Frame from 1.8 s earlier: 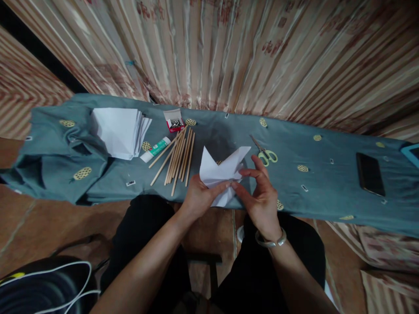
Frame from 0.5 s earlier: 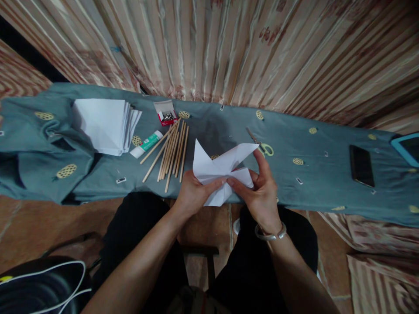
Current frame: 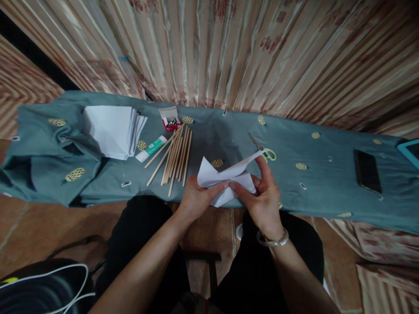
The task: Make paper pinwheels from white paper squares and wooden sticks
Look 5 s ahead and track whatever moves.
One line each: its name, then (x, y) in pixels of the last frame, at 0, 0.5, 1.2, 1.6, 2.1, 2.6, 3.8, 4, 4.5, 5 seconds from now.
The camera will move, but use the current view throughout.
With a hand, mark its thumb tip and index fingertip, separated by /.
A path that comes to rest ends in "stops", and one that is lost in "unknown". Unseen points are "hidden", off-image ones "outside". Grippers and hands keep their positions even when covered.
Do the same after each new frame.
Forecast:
right hand: (230, 185)/(254, 155) (231, 184)/(251, 155) (230, 183)/(246, 158) (230, 183)/(244, 161) (230, 183)/(241, 164) (229, 183)/(239, 165) (228, 185)/(236, 169) stops

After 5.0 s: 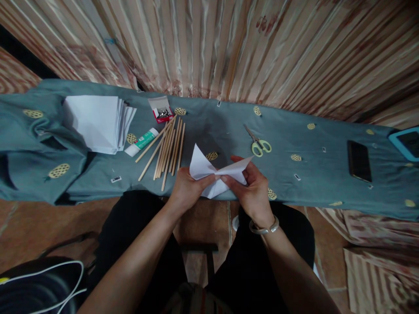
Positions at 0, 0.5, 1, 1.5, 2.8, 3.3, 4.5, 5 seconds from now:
white paper pinwheel: (216, 174) (217, 176) (216, 176) (217, 172) (232, 165) (232, 169) (239, 183) (242, 192)
thin wooden stick: hidden hidden hidden hidden hidden hidden (216, 165) (221, 175)
left hand: (220, 175)/(215, 173) (216, 176)/(216, 175) (216, 176)/(215, 175) (219, 175)/(215, 170) (208, 185)/(211, 162) (183, 145)/(186, 134) (227, 160)/(227, 150) (235, 168)/(233, 162)
right hand: (221, 177)/(230, 161) (221, 177)/(228, 163) (220, 177)/(226, 166) (220, 173)/(228, 165) (237, 166)/(245, 158) (238, 170)/(244, 163) (248, 183)/(248, 174) (257, 193)/(250, 185)

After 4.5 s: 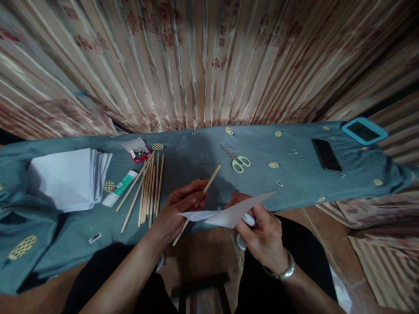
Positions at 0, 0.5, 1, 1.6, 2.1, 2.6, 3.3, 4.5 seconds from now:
white paper pinwheel: (224, 215) (229, 224) (234, 224) (245, 229) stops
thin wooden stick: (198, 203) (204, 213) (205, 215) (219, 213) (216, 211) (220, 213) stops
left hand: (207, 198)/(206, 183) (215, 204)/(214, 194) (217, 204)/(219, 193) (222, 216)/(226, 209) (217, 212)/(220, 206) (221, 215)/(224, 209) (220, 217)/(222, 210) (219, 215)/(226, 209)
right hand: (233, 212)/(231, 204) (243, 221)/(235, 215) (247, 219)/(238, 214) (252, 224)/(247, 211) (251, 226)/(246, 209) (249, 230)/(247, 210) (245, 232)/(246, 208) (243, 235)/(246, 207)

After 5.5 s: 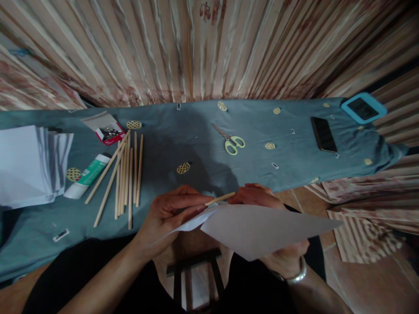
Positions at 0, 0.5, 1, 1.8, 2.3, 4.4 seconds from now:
white paper pinwheel: (233, 223) (234, 224) (233, 225) (231, 225) (230, 224) (223, 222)
left hand: (206, 206)/(216, 200) (208, 208)/(216, 202) (200, 209)/(214, 202) (198, 210)/(213, 203) (195, 217)/(213, 204) (191, 215)/(208, 207)
right hand: (235, 225)/(236, 198) (237, 223)/(235, 197) (243, 225)/(233, 201) (233, 218)/(224, 191) (235, 221)/(226, 193) (225, 223)/(211, 218)

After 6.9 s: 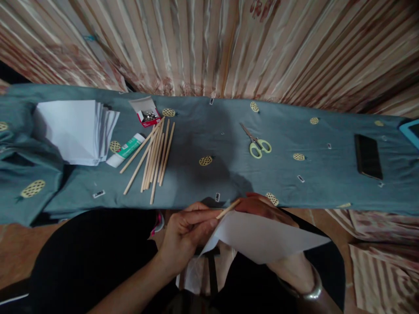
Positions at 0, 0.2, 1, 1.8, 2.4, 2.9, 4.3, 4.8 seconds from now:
white paper pinwheel: (241, 234) (233, 234) (197, 211) (197, 204) stops
thin wooden stick: (218, 217) (212, 222) (192, 249) (199, 243) stops
left hand: (222, 219)/(225, 212) (217, 224)/(218, 216) (193, 215)/(198, 217) (203, 216)/(202, 201) (204, 214)/(204, 204) (202, 214)/(201, 213) (203, 215)/(202, 204) (202, 214)/(202, 213)
right hand: (245, 222)/(236, 214) (239, 224)/(226, 216) (203, 198)/(203, 204) (203, 196)/(209, 198) (205, 193)/(209, 198) (205, 194)/(208, 197) (201, 199)/(207, 198) (203, 194)/(209, 196)

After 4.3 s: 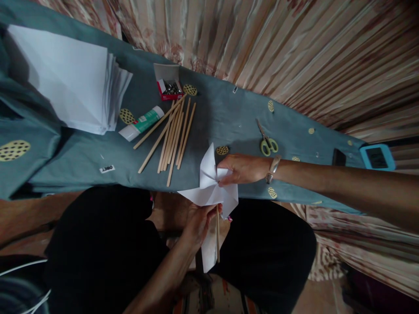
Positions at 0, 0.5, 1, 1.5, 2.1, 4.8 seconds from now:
white paper pinwheel: (215, 188) (215, 187) (214, 187) (214, 185) (213, 185) (225, 178)
left hand: (225, 200)/(217, 190) (225, 199)/(219, 199) (223, 197)/(219, 205) (222, 195)/(218, 205) (222, 194)/(218, 206) (234, 199)/(224, 199)
right hand: (219, 185)/(223, 186) (219, 181)/(224, 183) (220, 181)/(226, 184) (220, 181)/(225, 183) (220, 181)/(227, 183) (249, 143)/(239, 146)

